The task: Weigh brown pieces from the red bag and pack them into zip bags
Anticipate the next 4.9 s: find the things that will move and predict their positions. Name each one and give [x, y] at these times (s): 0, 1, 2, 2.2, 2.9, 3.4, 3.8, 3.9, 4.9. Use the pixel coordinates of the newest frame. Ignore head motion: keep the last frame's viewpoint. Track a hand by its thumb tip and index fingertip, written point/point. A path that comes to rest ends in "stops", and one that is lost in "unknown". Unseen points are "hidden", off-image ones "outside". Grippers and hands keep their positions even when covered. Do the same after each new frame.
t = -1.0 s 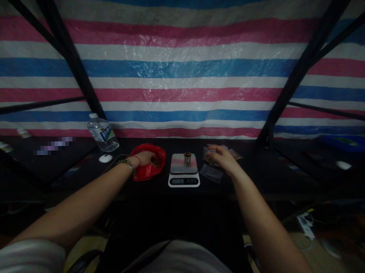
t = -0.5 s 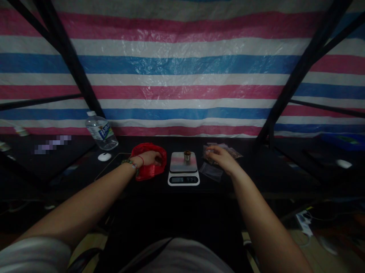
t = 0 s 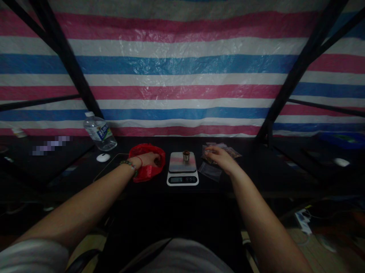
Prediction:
handful of brown pieces: hidden hidden hidden [147, 158] [143, 152] [178, 159] [180, 158] [180, 158] [178, 161]
right hand: [206, 153]/[204, 149] [201, 172]/[201, 166] [158, 165]/[157, 165] [158, 165]/[157, 167] [157, 157]/[152, 158] [190, 157]/[191, 148] [197, 155]/[197, 149] [199, 155]/[198, 150] [203, 170]/[202, 166]

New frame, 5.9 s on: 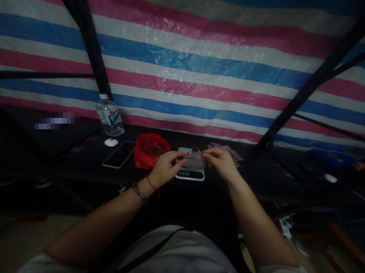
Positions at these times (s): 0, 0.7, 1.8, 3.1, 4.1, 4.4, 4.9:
small clear measuring cup: [196, 152] [196, 152] [196, 152] [196, 152] [174, 147] [170, 144] [178, 143]
clear zip bag: [193, 161] [184, 169] [186, 157] [165, 148] [161, 151] [161, 151] [158, 149]
left hand: [185, 161]/[186, 156] [181, 162]/[184, 161] [174, 152]/[172, 146] [172, 157]/[170, 143] [169, 155]/[165, 145] [169, 155]/[166, 145] [167, 151]/[163, 142]
right hand: [204, 155]/[202, 155] [187, 170]/[182, 170] [191, 166]/[188, 153] [195, 152]/[199, 143] [171, 153]/[170, 146] [169, 150]/[166, 135] [180, 150]/[176, 138]

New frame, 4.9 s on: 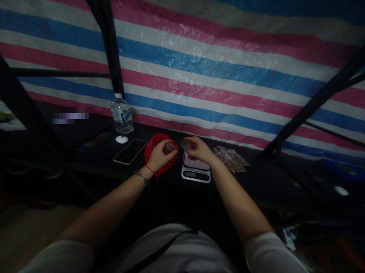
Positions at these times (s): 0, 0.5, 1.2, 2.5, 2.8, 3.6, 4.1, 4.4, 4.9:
clear zip bag: [169, 149] [166, 148] [173, 152] [169, 151] [170, 151] [169, 149] [170, 150] [171, 152] [180, 154]
handful of brown pieces: [192, 158] [192, 158] [193, 156] [170, 146] [170, 147] hidden hidden hidden hidden
left hand: [176, 151]/[172, 142] [166, 141]/[168, 138] [178, 154]/[177, 147] [177, 153]/[174, 145] [177, 153]/[174, 146] [175, 152]/[171, 144] [177, 153]/[173, 145] [178, 155]/[176, 147] [183, 158]/[181, 147]

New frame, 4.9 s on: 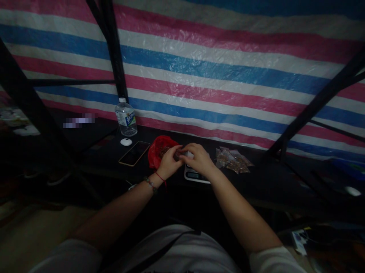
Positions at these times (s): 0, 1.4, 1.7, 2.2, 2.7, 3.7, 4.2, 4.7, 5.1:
clear zip bag: [182, 155] [197, 166] [197, 167] [198, 166] [198, 168] [197, 171] [196, 171] [196, 168] [221, 152]
left hand: [185, 159]/[183, 148] [197, 170]/[196, 169] [196, 166]/[196, 163] [195, 164]/[194, 162] [192, 160]/[191, 160] [194, 164]/[193, 165] [194, 165]/[193, 165] [190, 160]/[188, 159] [186, 155]/[186, 153]
right hand: [182, 157]/[179, 153] [199, 166]/[197, 166] [198, 166]/[199, 168] [202, 160]/[204, 163] [200, 162]/[199, 161] [195, 164]/[195, 165] [195, 165]/[194, 166] [202, 159]/[200, 161] [222, 152]/[222, 148]

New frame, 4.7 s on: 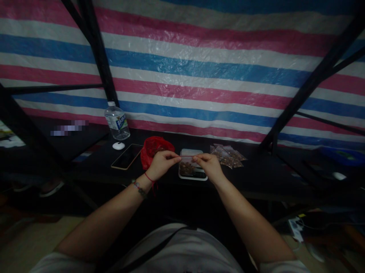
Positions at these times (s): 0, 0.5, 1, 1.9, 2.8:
small clear measuring cup: hidden hidden [214, 159] [213, 158] [166, 158]
clear zip bag: [187, 166] [212, 149] [216, 153] [223, 159] [223, 159]
left hand: [181, 159]/[180, 158] [178, 154]/[178, 152] [176, 160]/[178, 161] [163, 156]/[165, 156] [149, 143]/[151, 142]
right hand: [193, 157]/[192, 159] [213, 148]/[213, 144] unknown

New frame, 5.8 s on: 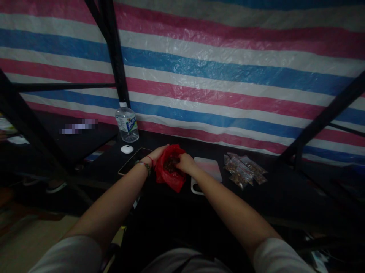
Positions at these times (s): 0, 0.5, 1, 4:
red plastic bag: [171, 167] [171, 164] [172, 161] [175, 159]
small clear measuring cup: [175, 163] [173, 161] [172, 156] [177, 154]
right hand: [177, 165]/[175, 163] [173, 165]/[173, 158] [169, 162]/[171, 154] [178, 156]/[175, 149]

